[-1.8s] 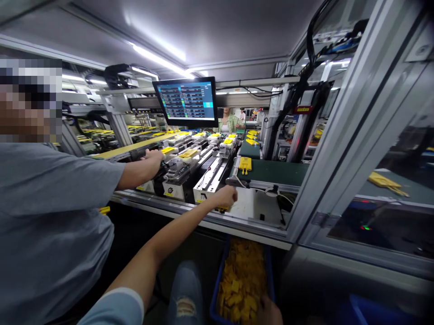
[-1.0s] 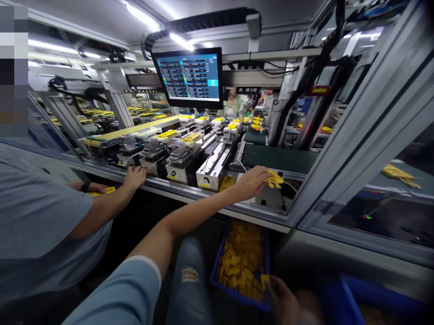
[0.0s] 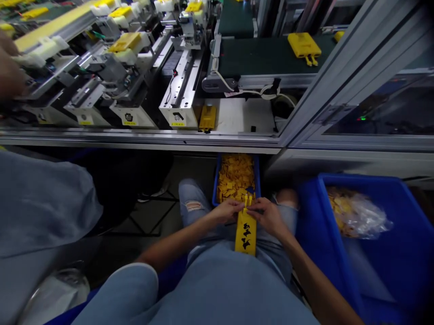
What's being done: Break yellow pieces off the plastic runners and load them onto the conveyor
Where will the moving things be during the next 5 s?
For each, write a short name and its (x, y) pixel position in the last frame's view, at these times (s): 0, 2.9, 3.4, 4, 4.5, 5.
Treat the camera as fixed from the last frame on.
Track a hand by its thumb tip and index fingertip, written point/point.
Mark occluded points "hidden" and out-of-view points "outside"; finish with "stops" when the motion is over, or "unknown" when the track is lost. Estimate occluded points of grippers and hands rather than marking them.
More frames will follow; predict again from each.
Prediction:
yellow power bank with black lettering: (246, 233) (202, 111) (207, 119) (213, 130) (261, 203) (265, 194)
yellow power bank with black lettering: (207, 117) (207, 117) (208, 126) (208, 136) (259, 197) (293, 206)
left hand: (247, 206)/(247, 213) (198, 126)/(203, 124) (194, 196)/(205, 192) (200, 179)/(209, 181) (261, 204)/(271, 203) (265, 188)/(270, 190)
right hand: (249, 211)/(247, 209) (243, 188)/(240, 190) unknown

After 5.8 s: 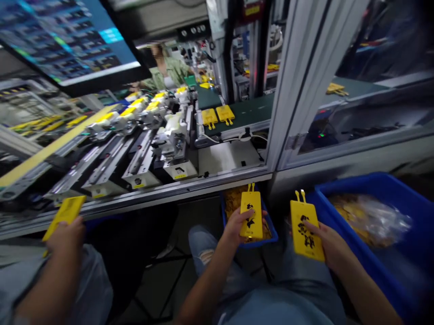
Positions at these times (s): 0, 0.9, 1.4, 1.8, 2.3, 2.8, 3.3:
yellow power bank with black lettering: (251, 215) (154, 238) outside hidden hidden hidden (248, 207)
yellow power bank with black lettering: (307, 230) (225, 189) (181, 205) outside hidden hidden hidden
left hand: (253, 211)/(257, 207) (162, 233)/(169, 221) outside/(122, 319) unknown
right hand: (299, 224)/(297, 222) (224, 190)/(221, 183) (193, 203)/(184, 200) unknown

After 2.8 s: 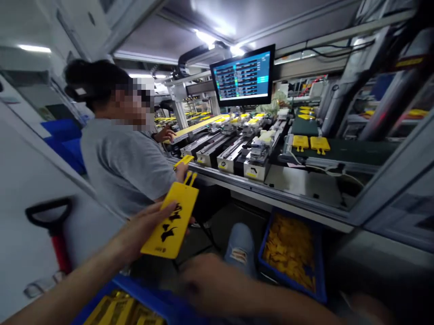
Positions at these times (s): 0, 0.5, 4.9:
yellow power bank with black lettering: (171, 220) (301, 216) (267, 165)
left hand: (178, 202)/(187, 207) (312, 188)/(335, 213) (247, 216)/(253, 214)

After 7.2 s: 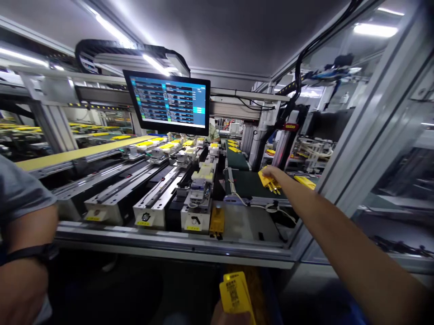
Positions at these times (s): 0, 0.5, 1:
stack of yellow power banks: hidden (247, 298) (240, 279)

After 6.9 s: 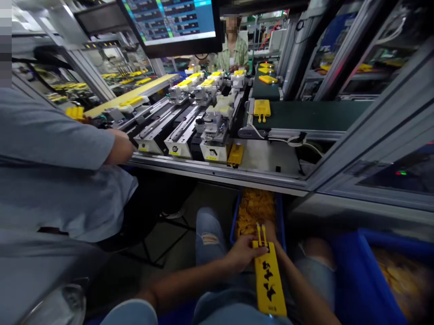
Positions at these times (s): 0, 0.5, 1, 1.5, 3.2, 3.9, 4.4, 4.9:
yellow power bank with black lettering: (269, 279) (277, 282) (279, 281) (281, 283) (237, 152) (245, 155) stops
yellow power bank with black lettering: (262, 108) (262, 108) (262, 108) (262, 108) (262, 108) (263, 105) (298, 164) (279, 288)
small yellow plastic piece: hidden hidden hidden hidden hidden hidden (297, 231) (282, 256)
left hand: (269, 252)/(266, 246) (278, 246)/(278, 255) (280, 248)/(280, 258) (285, 258)/(284, 262) (231, 162)/(236, 161) (287, 117)/(271, 119) (295, 168)/(295, 161) (281, 251)/(279, 259)
right hand: (256, 215)/(257, 215) (281, 256)/(281, 253) (283, 257)/(282, 256) (287, 261)/(287, 258) unknown

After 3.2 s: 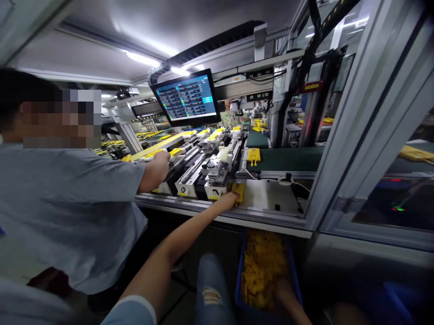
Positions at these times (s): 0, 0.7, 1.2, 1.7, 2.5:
yellow power bank with black lettering: (254, 155) (255, 153) (286, 201) outside outside
small yellow plastic piece: hidden hidden (310, 282) (297, 317) (296, 313)
left hand: (234, 200)/(239, 199) (274, 162)/(263, 163) (283, 205)/(283, 198) (294, 309)/outside (296, 313)/outside

